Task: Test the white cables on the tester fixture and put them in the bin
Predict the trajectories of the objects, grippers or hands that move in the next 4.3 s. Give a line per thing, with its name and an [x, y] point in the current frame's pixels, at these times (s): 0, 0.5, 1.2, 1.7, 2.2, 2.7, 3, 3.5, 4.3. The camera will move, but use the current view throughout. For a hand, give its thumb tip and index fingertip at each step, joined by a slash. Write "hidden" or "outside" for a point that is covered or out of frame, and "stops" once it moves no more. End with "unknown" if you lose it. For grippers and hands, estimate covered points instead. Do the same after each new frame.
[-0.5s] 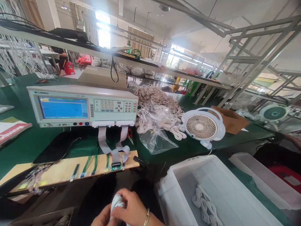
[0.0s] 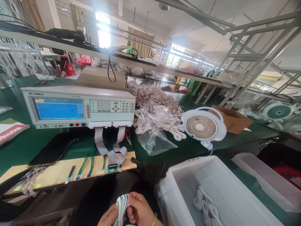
coiled white cable: [121, 209] [119, 214] [120, 212] [122, 214] [125, 189] [121, 183] [120, 184] [117, 183] [117, 178]
left hand: [120, 203]/[126, 204] [122, 200]/[126, 202] [118, 209]/[123, 206] [124, 203]/[120, 194] [120, 187]/[118, 188] [113, 180]/[115, 180] [113, 175]/[113, 180] [112, 171]/[111, 178] [109, 163]/[117, 170]
right hand: [128, 193]/[127, 200] [126, 195]/[123, 194] [125, 196]/[125, 197] [123, 204]/[123, 200] [125, 178]/[123, 178] [121, 174]/[117, 172] [119, 174]/[117, 173] [119, 175]/[117, 173] [118, 169]/[117, 174]

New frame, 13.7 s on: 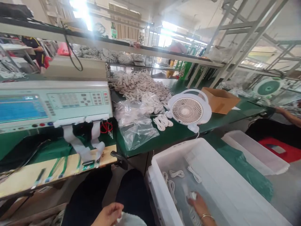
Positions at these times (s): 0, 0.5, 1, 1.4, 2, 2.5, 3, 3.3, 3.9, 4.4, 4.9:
coiled white cable: [189, 193] [84, 219] [88, 193] [98, 189] [94, 183] [91, 182] [91, 183] [91, 181] [89, 176] [89, 180] [90, 183]
left hand: [121, 206]/[122, 207] [91, 198]/[101, 201] [90, 197]/[82, 192] [88, 198]/[89, 190] [79, 176]/[88, 181] [79, 172]/[83, 174] [82, 168]/[86, 172] [82, 168]/[87, 170] [80, 162]/[93, 164] [79, 163]/[90, 167] [81, 170]/[88, 174]
right hand: [191, 196]/[188, 192] [103, 197]/[91, 188] [88, 190]/[90, 191] [100, 176]/[100, 175] [94, 169]/[94, 169] [91, 170]/[92, 169] [91, 175]/[93, 173] [91, 173]/[92, 173] [88, 166]/[90, 171] [87, 167]/[90, 170] [92, 171]/[92, 175]

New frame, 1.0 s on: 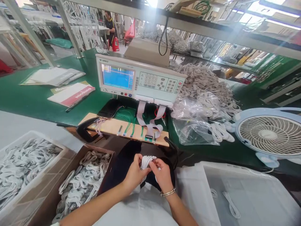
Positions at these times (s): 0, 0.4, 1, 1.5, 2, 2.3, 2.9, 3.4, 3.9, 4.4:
coiled white cable: [148, 164] [158, 166] [155, 159] [154, 158] [153, 158] [153, 157] [152, 152] [152, 155] [153, 158] [153, 158]
left hand: [150, 168]/[144, 160] [153, 169]/[153, 163] [147, 148]/[149, 155] [149, 146]/[148, 148] [150, 144]/[150, 147] [149, 143]/[150, 146] [149, 138]/[154, 144] [149, 139]/[153, 145] [149, 144]/[151, 149] [149, 144]/[149, 150]
right hand: [150, 162]/[149, 163] [158, 157]/[156, 155] [156, 149]/[153, 148] [155, 148]/[153, 147] [155, 152]/[153, 151] [155, 151]/[152, 150] [155, 144]/[152, 148] [153, 145]/[151, 148] [155, 149]/[152, 152] [156, 147]/[152, 149]

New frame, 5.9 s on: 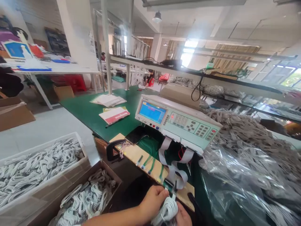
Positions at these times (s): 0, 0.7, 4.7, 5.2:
coiled white cable: [167, 210] [168, 214] [156, 210] [156, 210]
grey ribbon cable with black connector: [163, 154] [163, 154] [162, 151] [154, 147]

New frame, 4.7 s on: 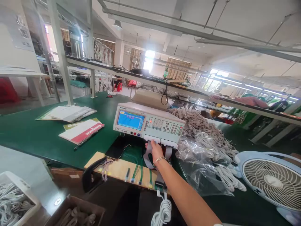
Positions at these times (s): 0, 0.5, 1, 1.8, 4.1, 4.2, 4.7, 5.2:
white adapter block: [152, 139] [151, 141] [136, 154] [124, 155] [129, 191] [132, 190] [132, 187] [133, 193]
grey ribbon cable with black connector: [148, 158] [139, 155] [140, 175] hidden hidden [152, 191] [142, 189] [145, 193]
right hand: [152, 139]/[149, 142] [149, 137]/[149, 140] [136, 155]/[139, 151] [130, 154]/[125, 152] unknown

